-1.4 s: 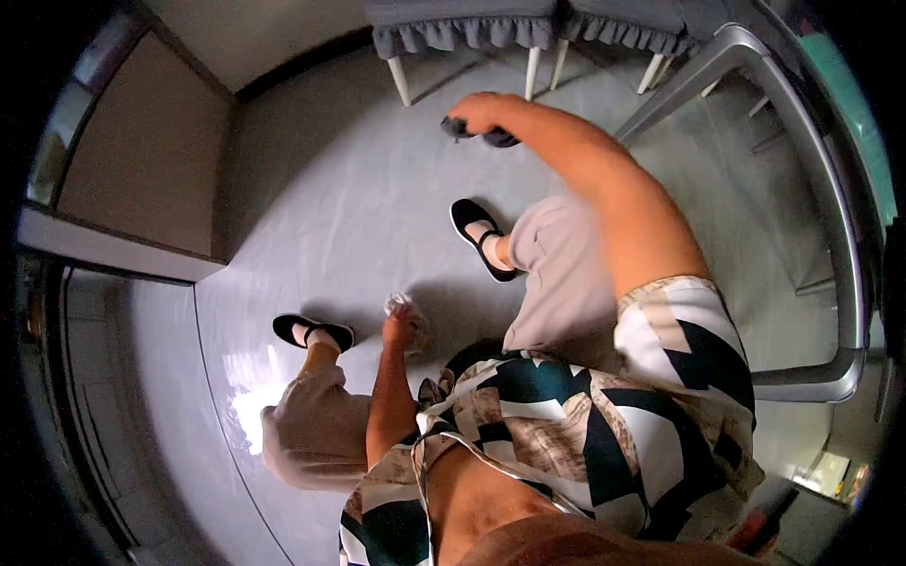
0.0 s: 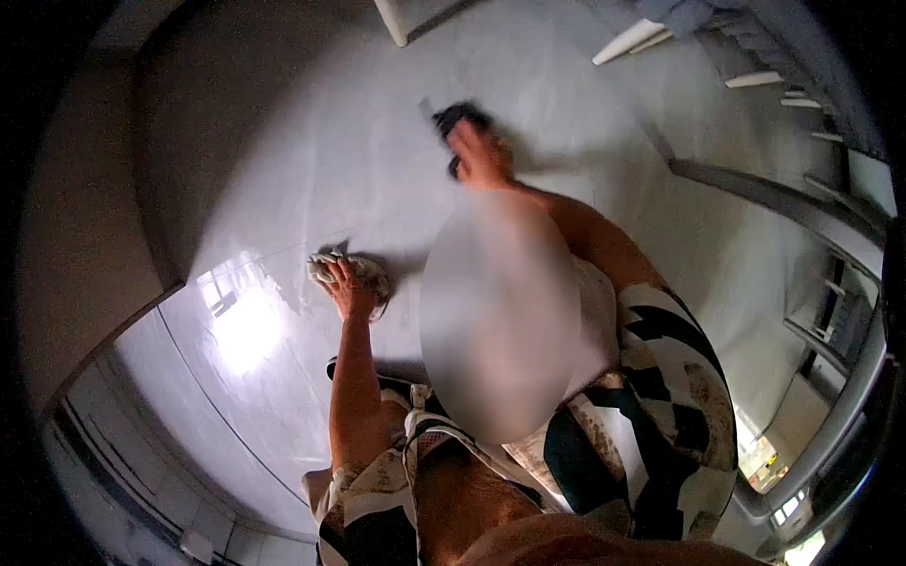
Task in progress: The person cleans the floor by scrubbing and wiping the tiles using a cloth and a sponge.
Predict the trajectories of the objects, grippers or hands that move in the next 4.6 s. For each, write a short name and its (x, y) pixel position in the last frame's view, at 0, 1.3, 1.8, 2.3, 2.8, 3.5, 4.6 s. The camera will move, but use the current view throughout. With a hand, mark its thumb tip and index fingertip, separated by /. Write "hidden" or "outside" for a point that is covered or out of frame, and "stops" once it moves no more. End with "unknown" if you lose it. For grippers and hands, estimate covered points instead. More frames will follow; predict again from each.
off-white cloth: (351, 279) (366, 268) (373, 269) stops
dark gray and green sponge: (466, 130) (457, 107) (468, 95) (471, 102) (467, 100) (462, 98) (578, 77)
left hand: (363, 287)/(338, 260) (380, 276)/(353, 248) (384, 276)/(358, 249) (388, 277)/(364, 252) stops
right hand: (462, 166)/(452, 135) (463, 138)/(449, 109) (474, 125)/(462, 92) (473, 140)/(463, 100) (475, 140)/(457, 96) (477, 128)/(452, 96) (567, 72)/(581, 55)

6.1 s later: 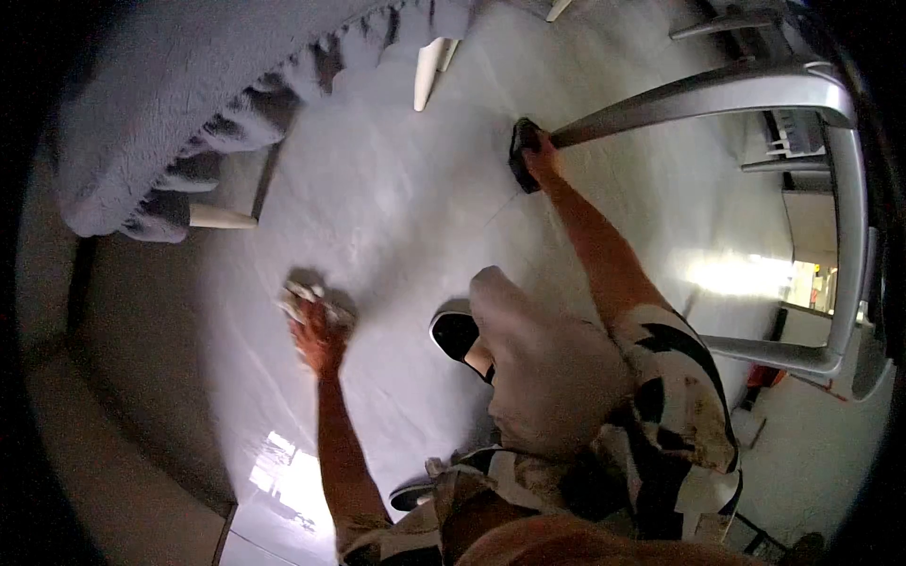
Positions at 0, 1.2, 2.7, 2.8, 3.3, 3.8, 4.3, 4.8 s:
off-white cloth: (317, 311) (368, 373) (283, 312) (272, 313) (259, 292) stops
dark gray and green sponge: (525, 153) (507, 275) (451, 177) (453, 171) (363, 156) (314, 183) (339, 265) (351, 256)
left hand: (337, 319)/(314, 297) (394, 387)/(393, 369) (281, 311)/(269, 299) (272, 314)/(261, 301) (275, 292)/(254, 281) stops
right hand: (525, 148)/(535, 132) (499, 295)/(502, 271) (448, 175)/(446, 156) (450, 168)/(450, 150) (364, 172)/(361, 154) (321, 199)/(305, 191) (350, 271)/(342, 263) (366, 276)/(347, 266)

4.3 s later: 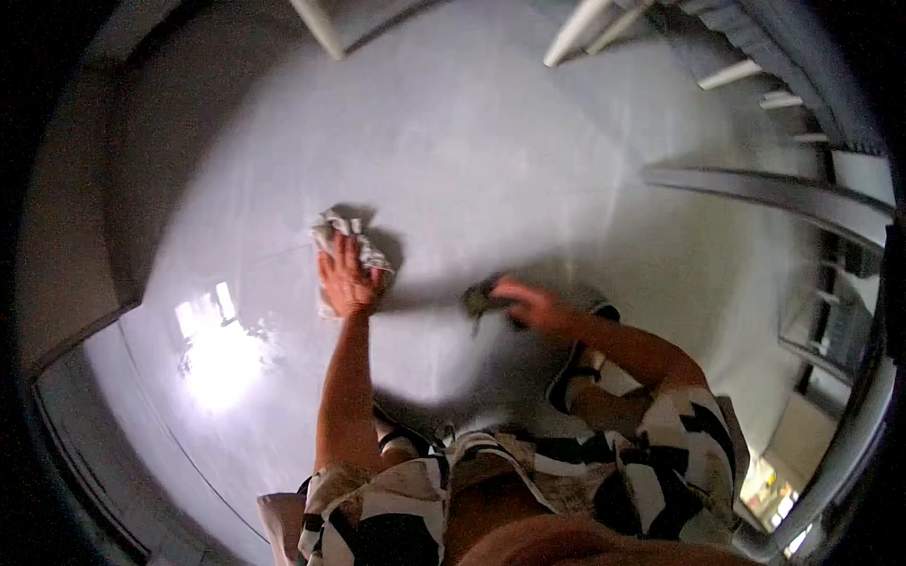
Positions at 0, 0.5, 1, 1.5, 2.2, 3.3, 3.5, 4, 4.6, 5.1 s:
off-white cloth: (348, 250) (353, 256) (356, 249) (362, 292) (339, 312) (352, 303) (352, 311) (339, 371) (264, 411) (234, 375)
dark gray and green sponge: (494, 297) (500, 282) (426, 292) (396, 288) (500, 218) (431, 278) (405, 359) (387, 375) (452, 208) (382, 147)
left hand: (372, 267)/(350, 233) (377, 268)/(355, 235) (374, 274)/(363, 239) (371, 313)/(370, 292) (346, 325)/(342, 304) (367, 320)/(354, 291) (369, 325)/(359, 301) (343, 374)/(334, 360) (257, 412)/(245, 409) (238, 369)/(223, 367)
right hand: (507, 317)/(496, 295) (501, 316)/(490, 293) (422, 315)/(407, 298) (395, 299)/(384, 286) (491, 219)/(509, 194) (430, 301)/(421, 271) (409, 367)/(391, 360) (383, 381)/(375, 366) (446, 200)/(461, 183) (375, 155)/(381, 131)

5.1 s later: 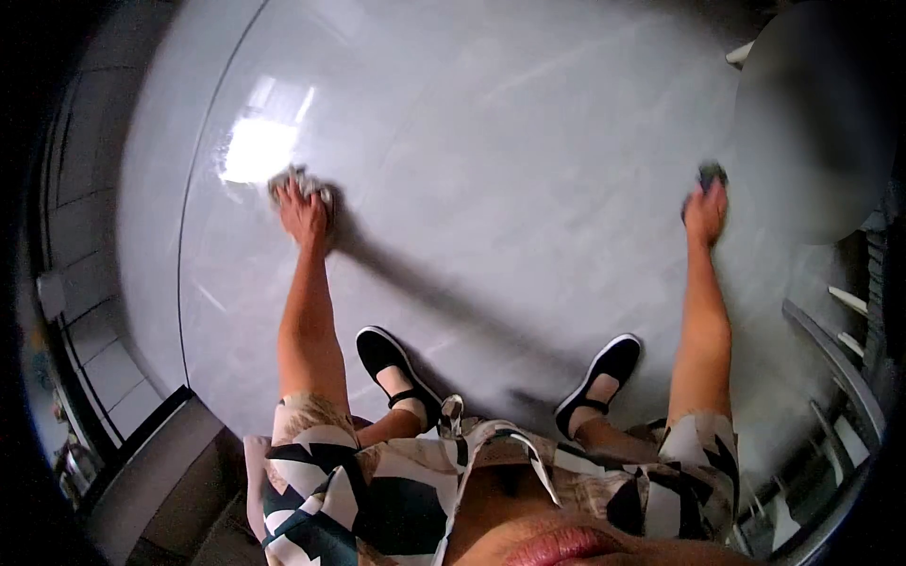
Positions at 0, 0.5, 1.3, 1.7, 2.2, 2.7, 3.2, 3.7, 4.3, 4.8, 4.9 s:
off-white cloth: (303, 197) (476, 159) (466, 256) (307, 265) (369, 97) (588, 188) (521, 363) (487, 409) (441, 363) (330, 394) (320, 382)
dark gray and green sponge: (706, 188) (532, 169) (534, 274) (694, 266) (613, 218) (622, 232) (556, 385) (517, 445) (637, 348) (688, 411) (692, 395)
left hand: (315, 194)/(297, 175) (489, 186)/(493, 150) (454, 269)/(457, 242) (292, 262)/(284, 254) (378, 92)/(361, 73) (583, 217)/(600, 196) (523, 383)/(534, 363) (484, 417)/(488, 403) (430, 356)/(428, 339) (327, 387)/(308, 381) (322, 372)/(302, 366)
right hand: (697, 186)/(717, 178) (520, 183)/(514, 155) (544, 272)/(545, 251) (697, 259)/(711, 251) (599, 238)/(609, 209) (592, 247)/(603, 220) (537, 401)/(540, 386) (519, 443)/(521, 428) (653, 342)/(649, 335) (684, 408)/(696, 410) (684, 392)/(700, 393)

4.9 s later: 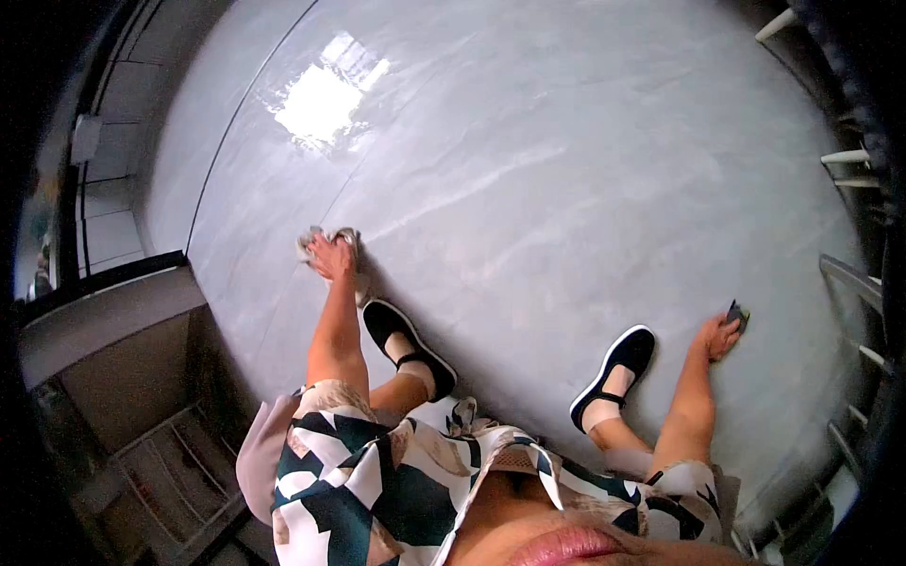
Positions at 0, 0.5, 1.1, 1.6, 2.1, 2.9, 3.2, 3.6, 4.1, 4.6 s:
off-white cloth: (331, 252) (494, 88) (512, 308) (483, 334) (436, 297) (416, 310) (416, 309) (430, 320) (437, 338) (371, 318)
dark gray and green sponge: (732, 320) (623, 148) (559, 314) (521, 312) (623, 227) (809, 268) (645, 132) (477, 330) (608, 223) (472, 346)
left hand: (338, 238)/(316, 231) (504, 106)/(504, 78) (516, 336)/(531, 321) (488, 340)/(487, 319) (431, 286)/(430, 268) (433, 328)/(412, 298) (432, 329)/(414, 296) (437, 345)/(435, 320) (431, 343)/(427, 326) (368, 312)/(360, 291)
right hand: (725, 314)/(739, 321) (613, 164)/(621, 140) (549, 332)/(554, 311) (525, 306)/(533, 292) (630, 222)/(647, 213) (803, 252)/(818, 261) (636, 150)/(639, 126) (478, 349)/(462, 336) (607, 221)/(619, 201) (480, 355)/(465, 345)

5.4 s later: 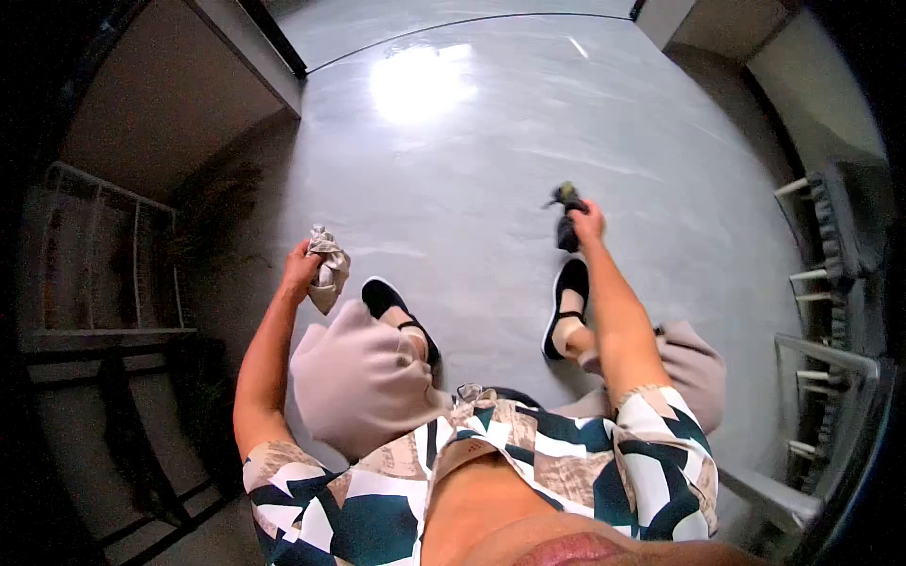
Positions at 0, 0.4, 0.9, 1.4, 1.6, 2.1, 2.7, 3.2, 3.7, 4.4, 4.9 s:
off-white cloth: (327, 267) (379, 306) (400, 294) (406, 272) (400, 267) (382, 293) (397, 273) (376, 278) (397, 284) (396, 260) (399, 270)
dark gray and green sponge: (569, 216) (642, 258) (528, 343) (548, 331) (556, 270) (570, 267) (648, 291) (613, 238) (513, 310) (548, 47) (401, 136)
left hand: (324, 257)/(327, 242) (370, 307)/(370, 286) (389, 286)/(388, 272) (395, 269)/(395, 253) (392, 263)/(393, 248) (378, 291)/(380, 275) (397, 271)/(398, 255) (382, 286)/(376, 253) (405, 287)/(396, 259) (420, 274)/(401, 233) (415, 285)/(402, 242)
right hand: (570, 211)/(578, 200) (626, 254)/(644, 246) (534, 356)/(522, 344) (555, 330)/(544, 329) (560, 270)/(548, 259) (568, 257)/(573, 249) (646, 274)/(663, 273) (597, 232)/(610, 220) (514, 328)/(502, 307) (523, 41)/(537, 29) (395, 156)/(379, 140)

